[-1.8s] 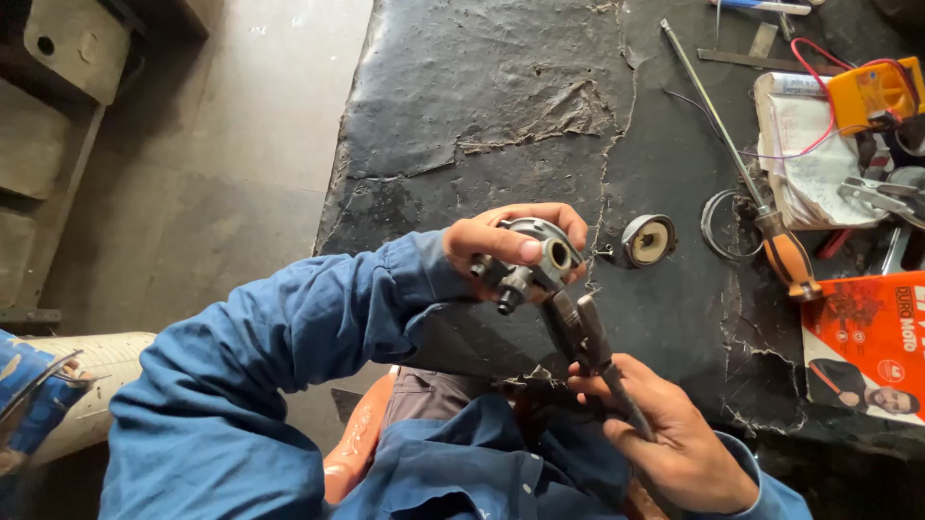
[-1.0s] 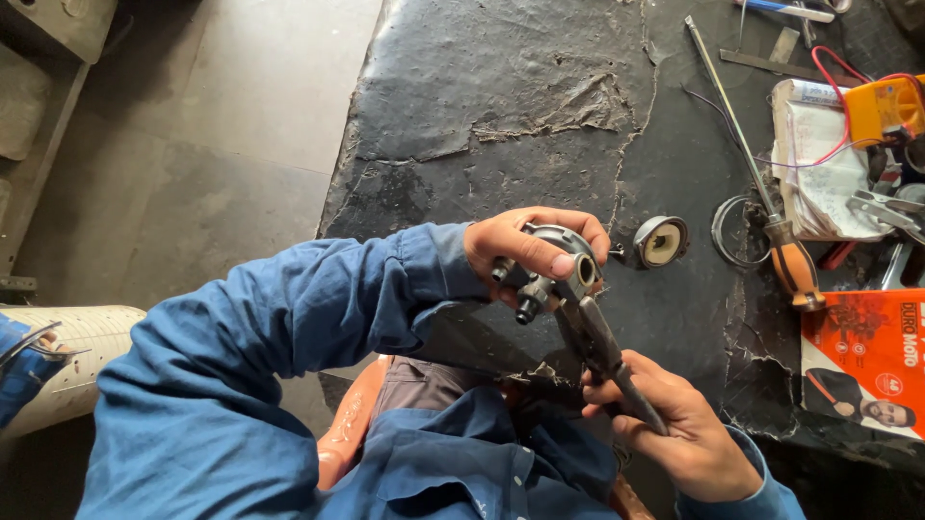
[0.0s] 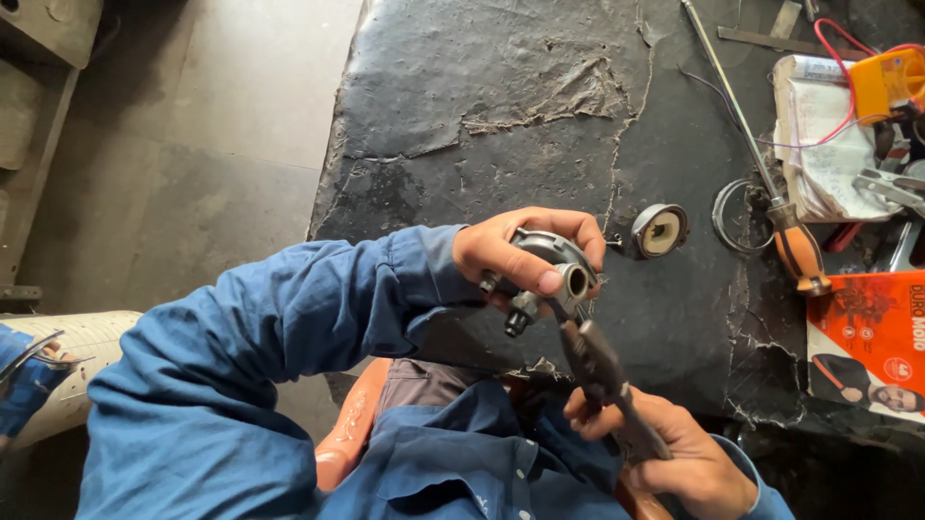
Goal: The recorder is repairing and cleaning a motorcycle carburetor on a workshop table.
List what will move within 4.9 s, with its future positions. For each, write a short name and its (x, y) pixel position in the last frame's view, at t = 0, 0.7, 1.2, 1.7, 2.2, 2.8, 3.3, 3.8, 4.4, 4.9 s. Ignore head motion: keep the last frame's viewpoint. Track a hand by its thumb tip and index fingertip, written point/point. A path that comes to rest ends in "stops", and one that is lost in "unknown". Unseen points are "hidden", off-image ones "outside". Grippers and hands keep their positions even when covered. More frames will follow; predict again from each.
grey metal carburetor body: (539, 279) (545, 289) (546, 307) (549, 308) (541, 319) (553, 304) (555, 304) (552, 315) (562, 298) (534, 309)
dark steel pliers: (603, 373) (591, 391) (569, 418) (571, 427) (569, 443) (705, 292) stops
left hand: (553, 286)/(592, 265) (543, 308)/(580, 284) (526, 341)/(571, 312) (529, 341)/(570, 315) (526, 364)/(567, 328) (554, 345)/(586, 285) (563, 349)/(591, 279) (555, 370)/(586, 305) (543, 314)/(559, 289) (504, 323)/(517, 300)
right hand: (638, 478)/(599, 446) (665, 474)/(623, 458) (660, 472)/(622, 473) (660, 474)/(633, 474) (639, 514)/(599, 483) (698, 339)/(738, 338) (589, 329)/(587, 320) (585, 351)/(583, 342) (576, 319)/(580, 314) (545, 329)/(555, 320)

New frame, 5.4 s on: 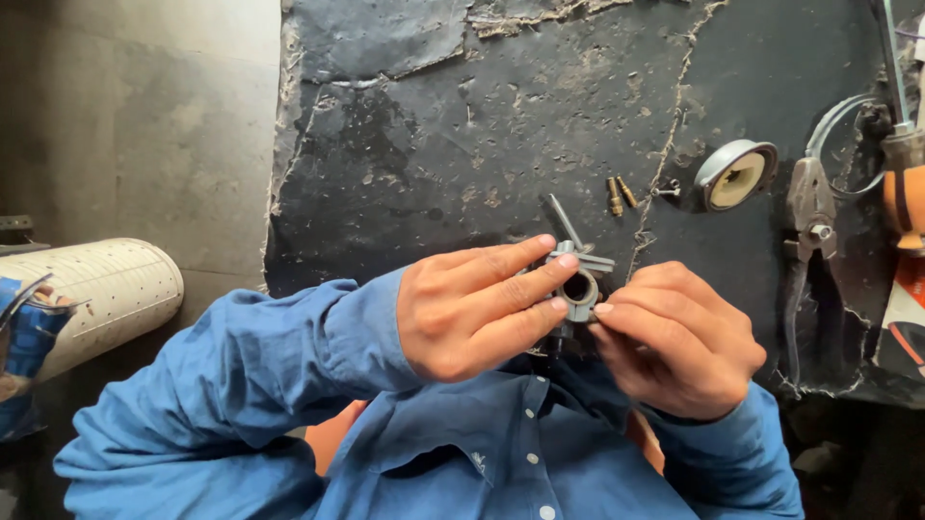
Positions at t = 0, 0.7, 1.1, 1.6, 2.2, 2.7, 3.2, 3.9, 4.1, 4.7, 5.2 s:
left hand: (525, 321)/(552, 291) (522, 329)/(547, 304) (527, 326)/(542, 302) (529, 326)/(543, 306) (532, 325)/(540, 307) (532, 325)/(540, 307) (529, 319)/(550, 305) (532, 326)/(549, 307) (523, 318)/(549, 308) (525, 316)/(553, 308) (528, 321)/(557, 308)
right hand: (591, 306)/(609, 297) (583, 313)/(605, 303) (585, 317)/(601, 302) (585, 315)/(605, 302) (576, 316)/(600, 301) (578, 312)/(599, 299) (577, 318)/(600, 300) (582, 314)/(601, 309) (589, 309)/(601, 315) (614, 310)/(594, 324) (607, 323)/(607, 331)

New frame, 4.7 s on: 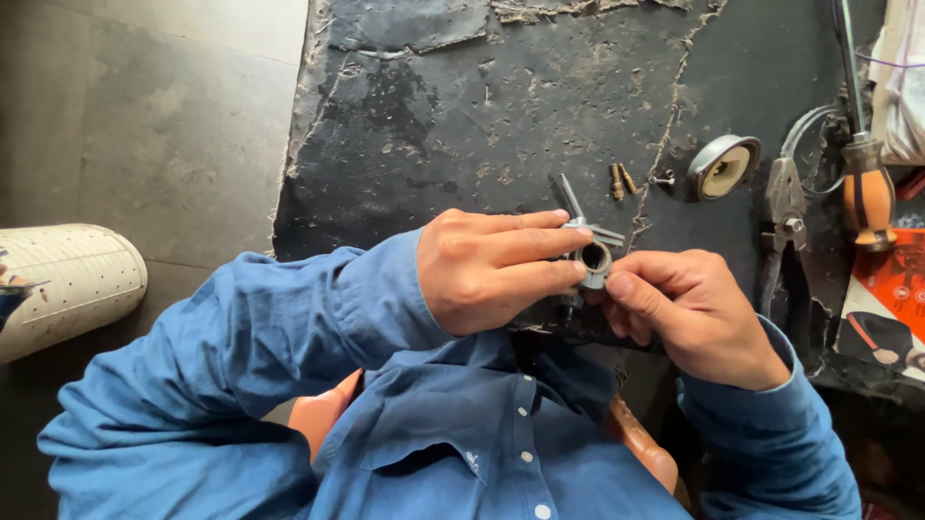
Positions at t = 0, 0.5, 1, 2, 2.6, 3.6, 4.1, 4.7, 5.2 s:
grey metal carburetor body: (585, 263) (590, 262) (591, 262) (587, 272) (587, 271) (572, 275) (568, 279) (500, 295) (483, 325)
dark steel pliers: (788, 234) (788, 234) (788, 234) (788, 234) (788, 234) (788, 234) (788, 234) (808, 294) (680, 415)
left hand: (539, 278)/(571, 267) (542, 282)/(575, 267) (549, 283)/(576, 266) (562, 293)/(577, 279) (560, 290)/(575, 276) (565, 313)/(579, 232) (547, 314)/(577, 220) (503, 322)/(483, 270) (481, 353)/(494, 283)
right hand: (616, 279)/(594, 294) (609, 290)/(606, 300) (608, 293)/(614, 276) (614, 299)/(618, 293) (611, 297)/(623, 285) (625, 291)/(621, 285) (709, 305)/(792, 282) (770, 332)/(842, 329) (643, 442)/(746, 406)

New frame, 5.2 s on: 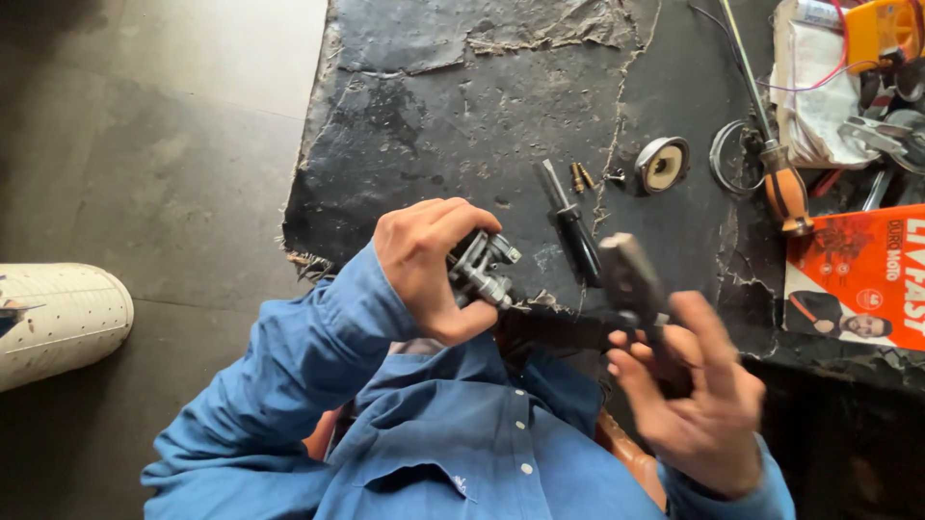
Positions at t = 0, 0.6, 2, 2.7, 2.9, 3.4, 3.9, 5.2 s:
grey metal carburetor body: (484, 267) (471, 268) (469, 288) (461, 287) (455, 276) (480, 217) (548, 188) (528, 184)
dark steel pliers: (645, 311) (581, 290) (569, 272) (527, 301) (730, 311) (677, 273) (717, 258) (717, 258)
left hand: (485, 293)/(490, 230) (477, 296)/(478, 226) (472, 311)/(480, 242) (461, 306)/(474, 240) (446, 300)/(471, 234) (461, 240)/(488, 168) (532, 220)/(575, 143) (537, 150)/(556, 169)
right hand: (623, 356)/(688, 292) (587, 344)/(596, 287) (573, 343)/(565, 292) (567, 350)/(574, 301) (677, 345)/(753, 295) (703, 292)/(720, 247) (587, 201)/(584, 185) (616, 181)/(628, 158)

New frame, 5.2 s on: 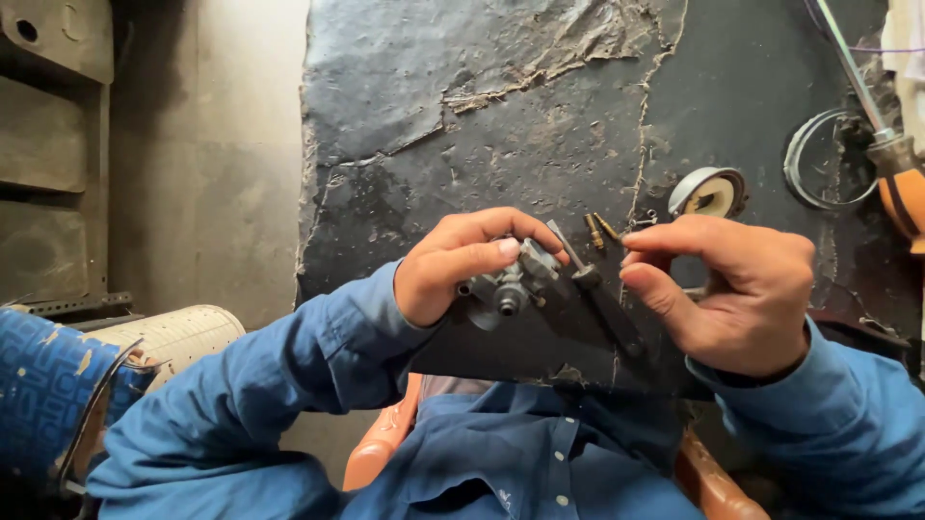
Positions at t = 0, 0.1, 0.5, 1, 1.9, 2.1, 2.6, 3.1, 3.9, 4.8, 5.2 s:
grey metal carburetor body: (512, 280) (509, 283) (508, 288) (512, 299) (513, 304) (512, 304) (514, 304) (507, 307) (502, 309) (513, 306) (496, 276)
left hand: (511, 248)/(554, 250) (507, 255)/(553, 251) (522, 273)/(554, 252) (520, 292)/(529, 271) (521, 293)/(525, 274) (521, 295)/(526, 277) (521, 300)/(526, 278) (519, 305)/(524, 283) (513, 308)/(522, 291) (519, 359)/(539, 252) (503, 302)/(513, 225)
right hand: (626, 266)/(640, 237) (625, 266)/(643, 240) (575, 309)/(580, 286) (563, 301)/(566, 287) (563, 295)/(567, 282) (564, 295)/(565, 284) (564, 298)/(569, 282) (563, 300)/(565, 284) (563, 300)/(560, 283) (572, 304)/(571, 294) (617, 299)/(623, 293)

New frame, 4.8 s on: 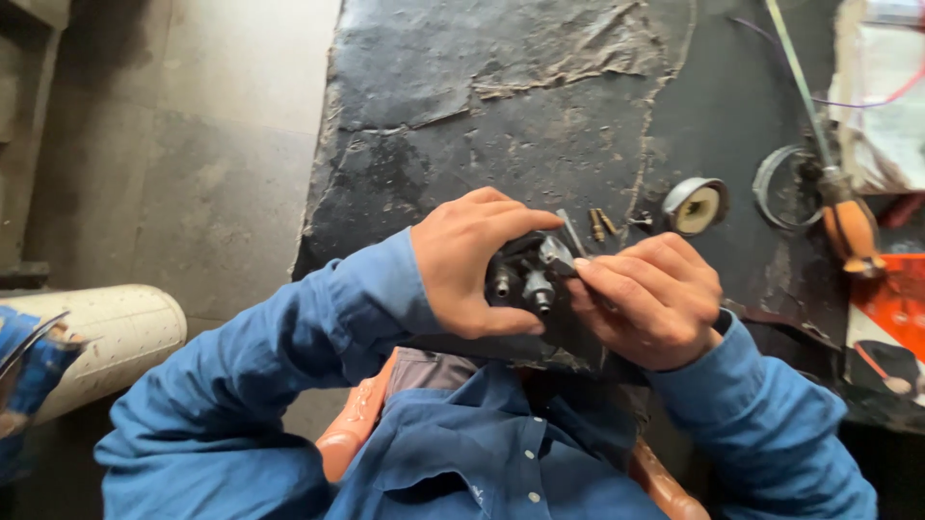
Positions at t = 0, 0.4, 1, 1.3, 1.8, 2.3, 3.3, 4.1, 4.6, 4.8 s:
grey metal carburetor body: (528, 272) (515, 241) (508, 236) (513, 243) (516, 250) (515, 258) (508, 263) (502, 263) stops
dark steel pliers: (769, 323) (769, 323) (737, 315) (710, 322) (647, 278) (703, 293) (647, 320) (646, 300) (710, 309) (656, 296)
left hand: (529, 323)/(557, 222) (516, 268)/(540, 192) (500, 258)/(532, 187) (504, 264)/(520, 213) (502, 272)/(523, 221) (500, 282)/(525, 231) (486, 292)/(513, 238) stops
right hand: (577, 275)/(583, 262) (619, 271)/(631, 261) (736, 360)/(767, 323) (728, 368)/(774, 323) (698, 322)/(713, 275) (683, 344)/(707, 297) (627, 363)/(647, 328) (635, 351)/(636, 315) (661, 363)/(706, 298) (711, 325)/(702, 271)

